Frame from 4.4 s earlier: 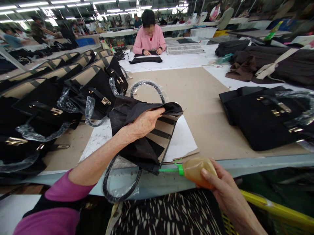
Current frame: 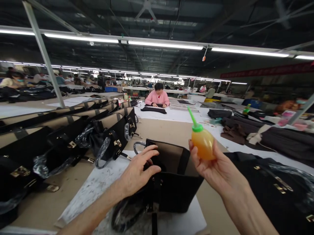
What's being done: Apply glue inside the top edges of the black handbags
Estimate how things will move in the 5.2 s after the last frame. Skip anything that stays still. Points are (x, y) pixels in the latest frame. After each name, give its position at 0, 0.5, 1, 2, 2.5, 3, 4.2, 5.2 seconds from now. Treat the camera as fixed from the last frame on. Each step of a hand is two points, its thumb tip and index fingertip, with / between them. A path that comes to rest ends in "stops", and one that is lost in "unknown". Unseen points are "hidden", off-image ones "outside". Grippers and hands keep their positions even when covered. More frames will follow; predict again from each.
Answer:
amber glue squeeze bottle with green nozzle: (203, 143) (195, 147) (197, 148) (197, 151) (203, 161) (258, 189) (258, 181) (264, 191)
black handbag with gold clasp: (167, 180) (167, 181) (165, 181) (165, 180) (164, 176) (159, 178) (162, 187) (163, 188)
left hand: (157, 166)/(159, 156) (156, 154)/(146, 156) (150, 160)/(142, 150) (147, 152)/(148, 146) (150, 141)/(152, 142) (168, 135)/(166, 138) (180, 156)/(182, 158) (183, 159)/(183, 159)
right hand: (208, 141)/(198, 135) (200, 146)/(192, 139) (202, 147)/(193, 140) (202, 149)/(194, 142) (207, 159)/(198, 151) (264, 191)/(251, 172) (260, 192)/(268, 173) (268, 198)/(272, 180)

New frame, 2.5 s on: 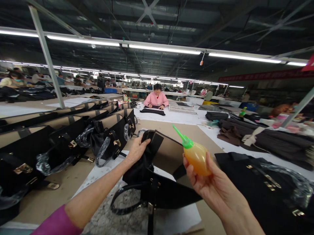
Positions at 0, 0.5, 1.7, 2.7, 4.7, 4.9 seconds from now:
amber glue squeeze bottle with green nozzle: (198, 158) (244, 182) (244, 174) (249, 183) (223, 224) (227, 215)
black handbag with gold clasp: (162, 173) (157, 173) (159, 183) (161, 183) (161, 178) (158, 176)
left hand: (149, 140)/(151, 141) (166, 135)/(164, 137) (177, 154)/(178, 156) (179, 157)/(180, 158) (177, 157)/(176, 157) unknown
right hand: (201, 156)/(193, 149) (248, 182)/(239, 167) (245, 183)/(253, 167) (252, 189)/(256, 173) (228, 226)/(223, 213) (232, 213)/(227, 206)

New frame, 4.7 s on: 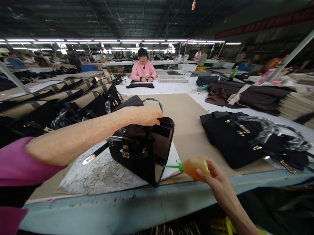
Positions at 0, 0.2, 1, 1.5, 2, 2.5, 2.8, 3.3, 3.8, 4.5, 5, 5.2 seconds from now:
amber glue squeeze bottle with green nozzle: (195, 168) (199, 161) (181, 142) (179, 149) (179, 153) (176, 156) (176, 161) (177, 153) (177, 162) (175, 173) (178, 179) (178, 177)
black handbag with gold clasp: (141, 145) (138, 143) (125, 138) (126, 142) (122, 149) (120, 153) (118, 155) stops
right hand: (198, 169)/(197, 160) (203, 159)/(201, 154) (180, 142)/(183, 137) (178, 148)/(180, 143) (179, 150)/(179, 147) (177, 153)/(177, 151) (177, 158)/(176, 155) (175, 155)/(178, 148) (178, 160)/(178, 156) (177, 169)/(175, 165) (180, 175)/(176, 170) (180, 172)/(177, 168)

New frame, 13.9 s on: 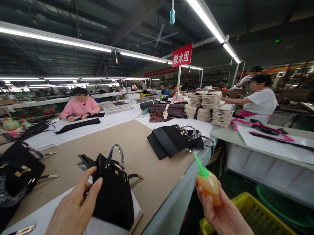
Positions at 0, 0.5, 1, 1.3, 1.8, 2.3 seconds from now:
amber glue squeeze bottle with green nozzle: (209, 186) (194, 176) (181, 165) (157, 141) (140, 134) (137, 135)
black handbag with gold clasp: (110, 193) (119, 183) (113, 183) (115, 183) (109, 184) (93, 192)
left hand: (99, 182)/(95, 172) (118, 181)/(112, 174) (133, 173)/(130, 171) (136, 176)/(129, 176) (74, 181)/(83, 180) (33, 179)/(44, 177)

